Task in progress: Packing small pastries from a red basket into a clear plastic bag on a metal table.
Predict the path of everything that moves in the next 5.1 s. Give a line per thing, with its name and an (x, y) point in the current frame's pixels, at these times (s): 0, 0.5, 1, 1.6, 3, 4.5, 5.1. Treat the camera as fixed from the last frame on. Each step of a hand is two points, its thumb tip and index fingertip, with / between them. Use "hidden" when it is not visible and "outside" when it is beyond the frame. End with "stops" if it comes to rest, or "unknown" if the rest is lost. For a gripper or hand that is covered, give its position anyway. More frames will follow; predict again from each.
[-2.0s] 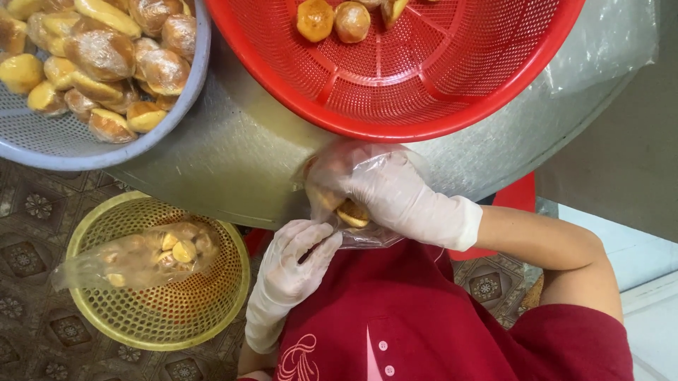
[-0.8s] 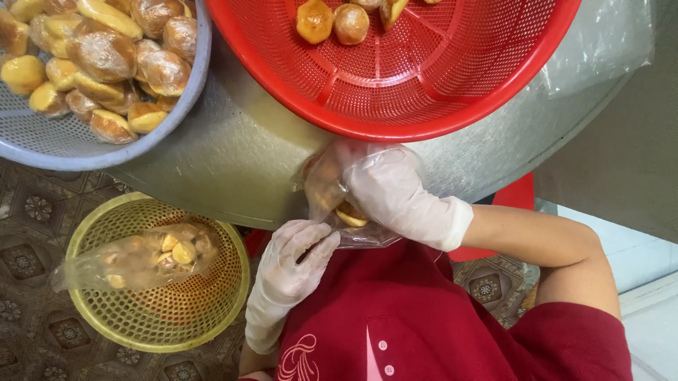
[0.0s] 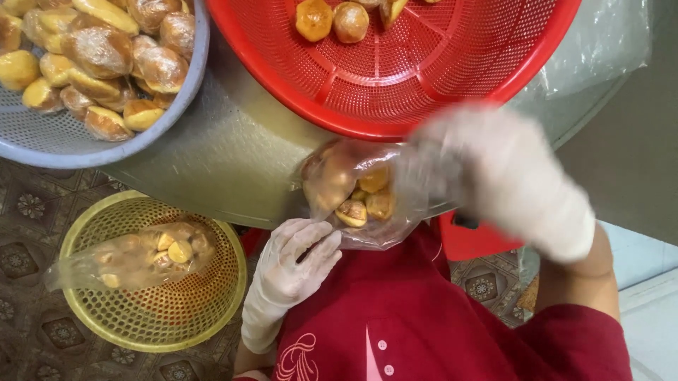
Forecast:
clear plastic bag of pastries: (362, 194) (376, 201) (372, 200) (371, 193) (356, 194) stops
small golden pastry: (392, 11) (393, 15) (387, 55) (352, 244) hidden hidden hidden
left hand: (339, 244)/(337, 235) (353, 205)/(353, 197) (347, 210)/(350, 142) (346, 170)/(345, 160) (340, 167)/(341, 144) (332, 162)/(338, 147) (341, 159)/(335, 149)
right hand: (408, 176)/(414, 142) (380, 14)/(388, 20) (394, 51)/(386, 39) (356, 259)/(340, 226) (367, 178)/(375, 169) (371, 183)/(362, 158) (365, 196)/(368, 167)

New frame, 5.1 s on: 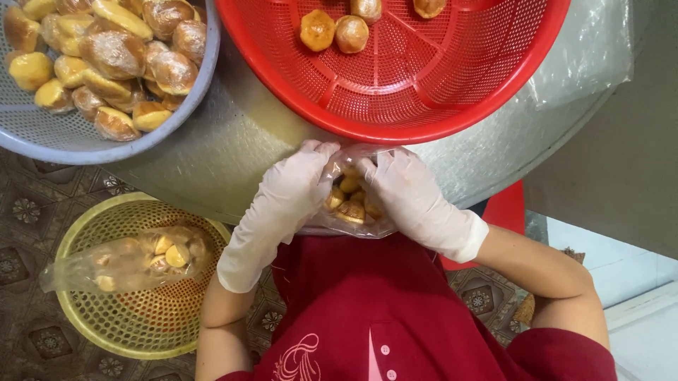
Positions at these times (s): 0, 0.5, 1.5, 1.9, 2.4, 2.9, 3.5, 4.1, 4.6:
left hand: (339, 159)/(334, 151) (335, 166)/(333, 152) (336, 187)/(336, 153) (349, 184)/(335, 157) (340, 180)/(329, 160) (345, 177)/(336, 157) (336, 176)/(332, 157) (334, 177)/(329, 163) (335, 178)/(331, 165)
right hand: (362, 197)/(366, 168) (366, 206)/(363, 183) (371, 174)/(363, 171) (373, 175)/(359, 160) (375, 170)/(356, 152) (373, 175)/(366, 163) (360, 188)/(363, 169) (357, 187)/(356, 170) (363, 184)/(364, 170)

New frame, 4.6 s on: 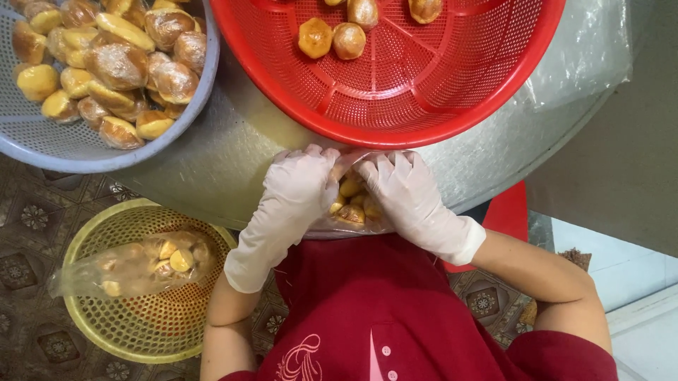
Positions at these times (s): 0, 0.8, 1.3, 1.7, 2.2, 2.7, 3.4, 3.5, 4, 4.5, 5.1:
small golden pastry: (347, 41) (347, 41) (347, 41) (346, 40) (351, 127) (355, 164) (358, 193) (358, 192) (354, 194) stops
left hand: (333, 181)/(328, 169) (336, 180)/(330, 164) (325, 201)/(308, 163) (289, 220)/(288, 207) (333, 228)/(335, 228) (337, 232)/(341, 228) (347, 231)/(349, 237) (347, 233)/(353, 237) (353, 233)/(350, 236) (289, 220)/(279, 193) (303, 208)/(298, 186)
right hand: (361, 187)/(361, 173) (364, 188)/(362, 164) (382, 103)/(379, 86) (367, 57)/(342, 41) (353, 143)/(336, 130) (343, 206)/(333, 191) (367, 194)/(364, 186) (369, 192)/(369, 189) (358, 193)/(366, 189) (428, 143)/(425, 144) (425, 9)/outside

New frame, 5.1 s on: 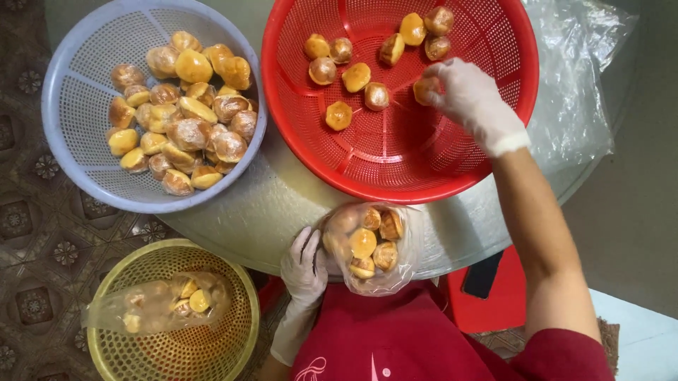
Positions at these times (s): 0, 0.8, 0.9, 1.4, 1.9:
small golden pastry: (426, 91) (419, 107) (416, 118) (407, 215) (385, 253)
left hand: (320, 251)/(318, 232) (320, 250)/(320, 233) (316, 250)/(318, 233) (295, 251)/(299, 244) (390, 284)/(374, 236)
right hand: (427, 97)/(424, 76) (418, 130)/(415, 103) (409, 142)/(408, 111) (404, 239)/(403, 190) (386, 268)/(379, 234)

